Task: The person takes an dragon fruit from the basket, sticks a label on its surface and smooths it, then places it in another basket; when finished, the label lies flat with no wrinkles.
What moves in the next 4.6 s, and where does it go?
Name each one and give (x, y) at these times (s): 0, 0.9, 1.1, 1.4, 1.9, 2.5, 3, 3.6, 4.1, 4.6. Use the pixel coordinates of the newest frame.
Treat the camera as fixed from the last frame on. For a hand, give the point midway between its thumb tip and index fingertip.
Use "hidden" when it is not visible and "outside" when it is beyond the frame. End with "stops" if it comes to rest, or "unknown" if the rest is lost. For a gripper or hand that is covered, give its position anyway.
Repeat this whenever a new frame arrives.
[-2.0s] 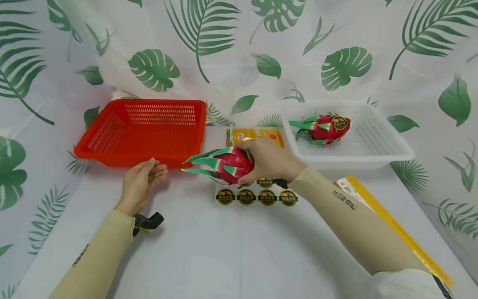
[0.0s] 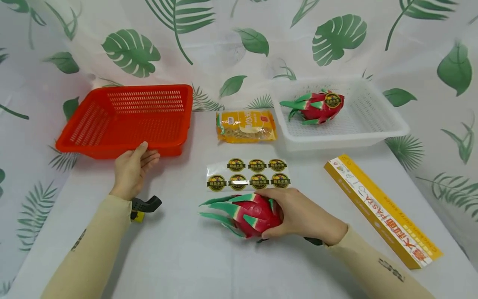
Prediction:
left hand: (159, 146) (159, 145) (159, 145) (170, 149) (212, 162) (234, 165) stops
right hand: (264, 213) (261, 181) (254, 164) (245, 160) (241, 165) (242, 165) (243, 163) stops

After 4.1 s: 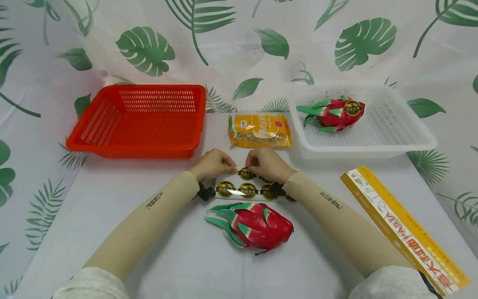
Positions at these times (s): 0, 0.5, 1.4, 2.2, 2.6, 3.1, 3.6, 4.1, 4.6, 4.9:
round black and gold label: (246, 173) (249, 172) (266, 182) (273, 194) (278, 206) (281, 223) (281, 236) stops
left hand: (245, 170) (244, 169) (245, 169) (271, 187) (276, 206) (277, 223) (276, 236) (273, 236) stops
right hand: (256, 168) (259, 167) (274, 175) (282, 185) (285, 196) (299, 221) (296, 233) (294, 234) (299, 232) (300, 228)

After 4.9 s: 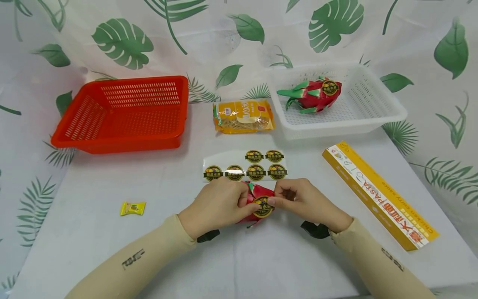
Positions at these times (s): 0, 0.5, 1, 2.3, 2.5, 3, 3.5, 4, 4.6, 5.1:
red dragon fruit with green tips: (249, 203) (248, 202) (248, 202) (246, 203) (245, 203) (245, 202) (244, 205) (245, 205) (247, 200) (255, 170)
round black and gold label: (262, 207) (259, 206) (259, 206) (259, 208) (258, 208) (256, 208) (258, 210) (258, 210) (259, 205) (268, 172)
left hand: (257, 208) (257, 207) (257, 212) (249, 205) (247, 204) (253, 200) (255, 203) (256, 202) (258, 198) (267, 168)
right hand: (282, 203) (280, 205) (284, 208) (285, 207) (285, 207) (297, 184) (326, 138) (356, 124) (375, 119) (376, 121)

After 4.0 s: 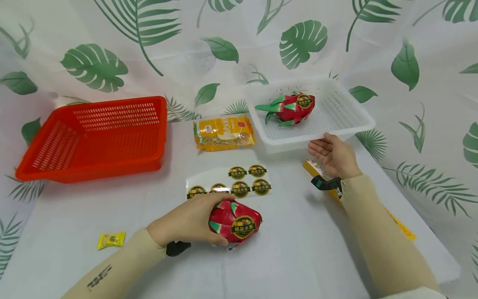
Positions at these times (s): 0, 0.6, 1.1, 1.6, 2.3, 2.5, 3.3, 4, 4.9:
red dragon fruit with green tips: (230, 222) (232, 217) (238, 186) (252, 145) (280, 116) (286, 113) (301, 124) stops
round black and gold label: (243, 227) (244, 221) (251, 188) (264, 144) (294, 115) (300, 111) (317, 125) (319, 128) (320, 127)
left hand: (241, 219) (243, 214) (249, 184) (261, 143) (289, 115) (297, 111) (313, 121) stops
right hand: (329, 135) (346, 129) (347, 130) (349, 132) stops

